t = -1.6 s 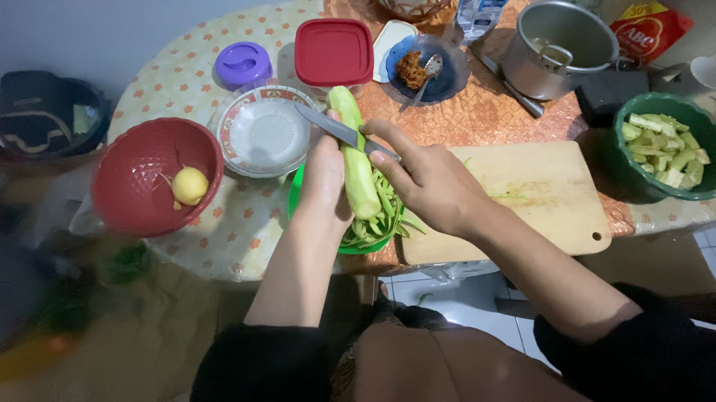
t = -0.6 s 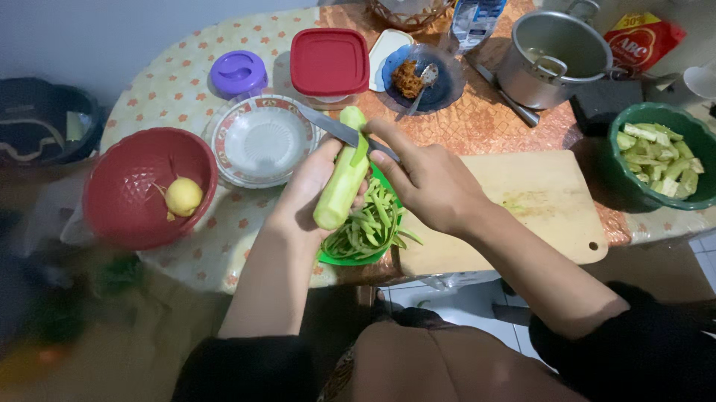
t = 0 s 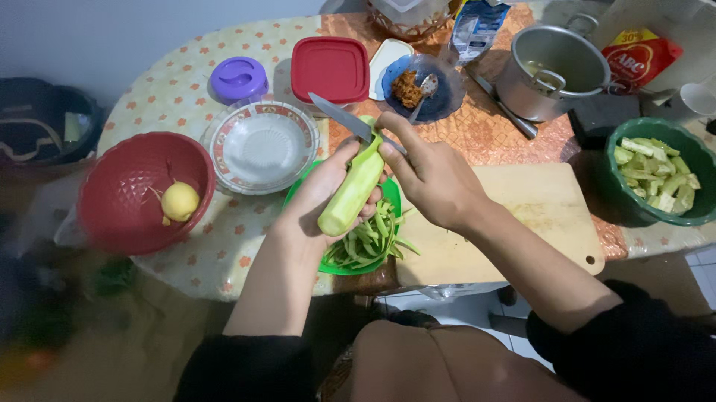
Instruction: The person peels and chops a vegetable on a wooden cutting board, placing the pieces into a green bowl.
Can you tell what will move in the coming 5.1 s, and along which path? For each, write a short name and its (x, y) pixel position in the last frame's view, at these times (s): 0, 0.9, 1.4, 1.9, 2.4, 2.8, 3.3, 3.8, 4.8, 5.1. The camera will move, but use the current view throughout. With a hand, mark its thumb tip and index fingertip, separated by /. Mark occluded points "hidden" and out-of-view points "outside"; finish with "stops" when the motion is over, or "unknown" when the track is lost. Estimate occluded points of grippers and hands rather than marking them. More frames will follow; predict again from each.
kitchen knife: (360, 128) (364, 117) (364, 126) (369, 118) (316, 162) (314, 154) (319, 147) (344, 126) (367, 194) (435, 213)
whole peeled green eggplant: (357, 182) (363, 196) (353, 204) (338, 201) (317, 183) (314, 188) (319, 194) (322, 200) (318, 199) (364, 194)
long strip of green peel: hidden (378, 139) (368, 140) (365, 118) (458, 191) stops
left hand: (356, 139)/(379, 155) (359, 141)/(377, 127) (358, 152)/(378, 142) (324, 154)/(354, 165) (293, 136)/(324, 146) (306, 144)/(331, 157) (314, 154)/(338, 162) (310, 153)/(340, 165) (330, 173)/(311, 164) (361, 163)/(357, 158)
right hand: (383, 149)/(379, 124) (389, 142)/(389, 113) (384, 151)/(389, 118) (379, 136)/(379, 140) (340, 181)/(329, 144) (339, 172)/(330, 144) (344, 166)/(339, 142) (360, 143)/(361, 125) (376, 217)/(382, 176) (416, 209)/(421, 199)

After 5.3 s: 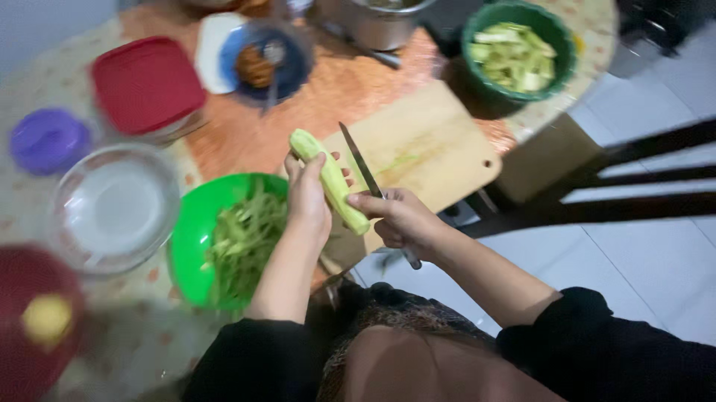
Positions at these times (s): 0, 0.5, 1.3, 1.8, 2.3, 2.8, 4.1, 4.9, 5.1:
kitchen knife: (376, 192) (459, 190) (474, 166) (460, 158) (420, 170) (420, 181) (430, 201) (463, 180) (474, 183)
whole peeled green eggplant: (332, 181) (439, 156) (475, 148) (462, 151) (462, 151) (462, 151) (462, 151) (462, 151) (442, 143)
long strip of green peel: (358, 168) (358, 168) (383, 169) (290, 176) hidden hidden hidden hidden hidden
left hand: (317, 159)/(307, 146) (370, 188)/(348, 184) (373, 192)/(368, 189) (293, 192)/(284, 190) (268, 230)/(248, 234) (268, 216)/(259, 218) (263, 215)/(256, 208) (392, 174)/(381, 169) (430, 148)/(404, 143)
right hand: (354, 199)/(354, 209) (438, 185)/(444, 181) (465, 184)/(486, 151) (458, 180)/(471, 138) (425, 193)/(430, 149) (430, 205)/(432, 160) (431, 222)/(440, 175) (465, 206)/(481, 192) (471, 203)/(483, 196)

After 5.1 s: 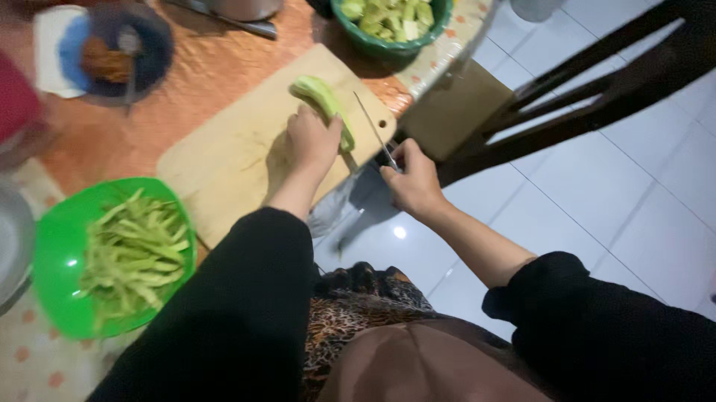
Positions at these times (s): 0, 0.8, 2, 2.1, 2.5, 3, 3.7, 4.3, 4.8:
kitchen knife: (385, 148) (357, 172) (350, 161) (351, 161) (338, 131) (328, 133) (330, 132) (317, 119) (311, 121)
whole peeled green eggplant: (330, 107) (310, 134) (321, 139) (321, 140) (320, 142) (320, 140) (322, 140) (312, 128) (306, 125)
left hand: (339, 117)/(314, 116) (330, 167)/(303, 144) (313, 138)/(292, 123) (315, 140)/(292, 118) (315, 144)/(290, 106) (314, 143)/(290, 106) (314, 144)/(290, 109) (314, 145)/(294, 119) (310, 145)/(288, 113)
right hand: (384, 168)/(395, 161) (364, 190)/(365, 182) (357, 182)/(360, 169) (358, 182)/(360, 168) (348, 156)/(351, 143) (340, 157)/(345, 147) (342, 156)/(348, 152) (331, 146)/(339, 144) (325, 159)/(334, 145)

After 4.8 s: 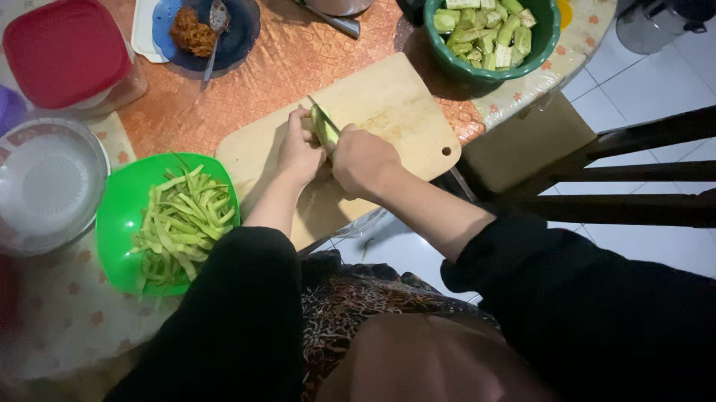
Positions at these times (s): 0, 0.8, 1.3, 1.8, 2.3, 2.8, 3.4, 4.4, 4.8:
kitchen knife: (333, 127) (327, 133) (339, 147) (340, 155) (344, 159) (360, 176) (365, 186) (371, 195) (371, 201)
whole peeled green eggplant: (327, 134) (321, 133) (330, 143) (328, 144) (331, 144) (335, 148) (337, 149) stops
left hand: (330, 148)/(310, 112) (328, 151)/(308, 115) (328, 151)/(308, 117) (326, 148)/(303, 116) (337, 165)/(329, 156) (339, 160)/(336, 158) (349, 173)/(345, 176) (354, 180)/(342, 173) (353, 180)/(340, 173)
right hand: (345, 170)/(356, 154) (341, 179)/(347, 158) (350, 171)/(356, 170) (353, 182)/(359, 180) (360, 190)/(363, 184) (374, 203)/(384, 202) (384, 209)/(386, 204) (388, 218)/(396, 218) (381, 221)/(392, 220)

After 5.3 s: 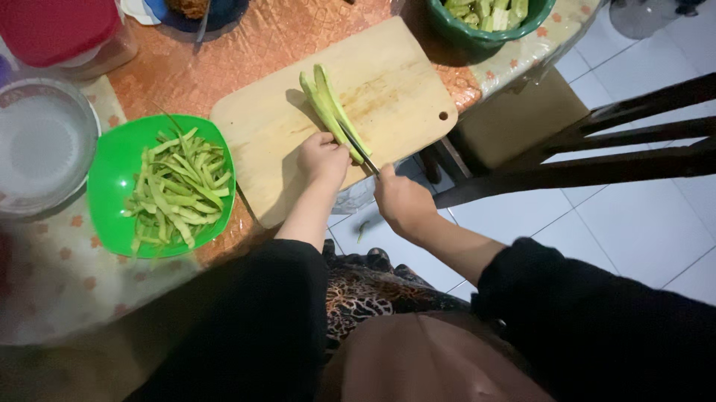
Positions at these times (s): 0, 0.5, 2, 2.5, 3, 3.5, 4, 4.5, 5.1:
kitchen knife: (366, 159) (364, 132) (418, 126) (429, 127) (408, 145) (403, 140) (393, 139) (386, 149) (380, 152)
peeled eggplant half: hidden (339, 108) (358, 108) (355, 86) (344, 130) stops
peeled eggplant half: hidden (328, 119) (287, 118) stops
left hand: (346, 145)/(337, 139) (345, 146)/(317, 116) (347, 100)/(325, 99) (354, 104)/(356, 79) (366, 140)/(369, 117) (365, 137)/(369, 117) (360, 141)/(370, 118) (352, 138)/(350, 123) (348, 138)/(347, 124)
right hand: (378, 184)/(390, 182) (378, 152)/(392, 154) (423, 147)/(435, 157) (433, 148)/(442, 157) (421, 168)/(438, 170) (435, 173)/(437, 161) (406, 165)/(420, 167) (402, 170)/(418, 171) (393, 175)/(406, 177)

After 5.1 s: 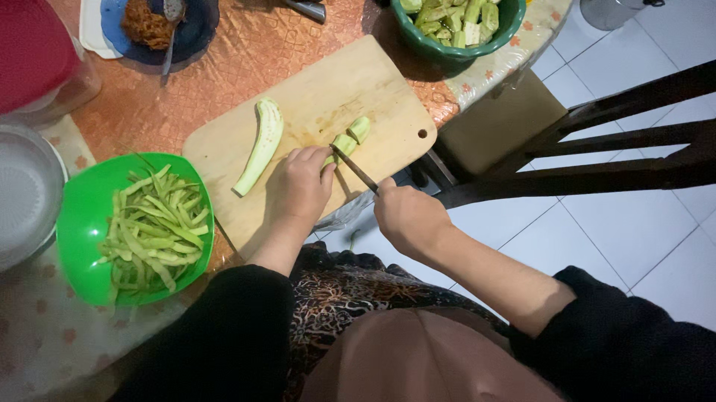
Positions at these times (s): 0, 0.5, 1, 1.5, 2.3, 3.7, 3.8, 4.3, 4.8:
kitchen knife: (365, 178) (360, 180) (358, 183) (352, 193) (349, 194) (353, 165) (353, 166) (360, 177) (335, 186)
peeled eggplant half: (329, 161) (327, 163) (324, 170) (312, 181) (315, 181) hidden hidden hidden hidden
peeled eggplant half: (264, 146) (264, 146) (264, 146) (264, 146) (264, 146) (266, 140) (265, 140) (297, 167) (296, 166)
left hand: (331, 166)/(329, 152) (331, 167)/(328, 154) (323, 185)/(316, 162) (314, 192)/(308, 174) (316, 190)/(312, 174) (278, 156)/(262, 137) (275, 152)/(262, 136) (285, 177)/(281, 169) (303, 176)/(296, 158)
right hand: (379, 200)/(392, 200) (385, 212)/(392, 209) (379, 215)/(387, 212) (370, 216)/(385, 212) (369, 220)/(378, 216) (366, 185)/(382, 184) (364, 186)/(381, 185) (375, 202)/(389, 202) (348, 208)/(363, 208)

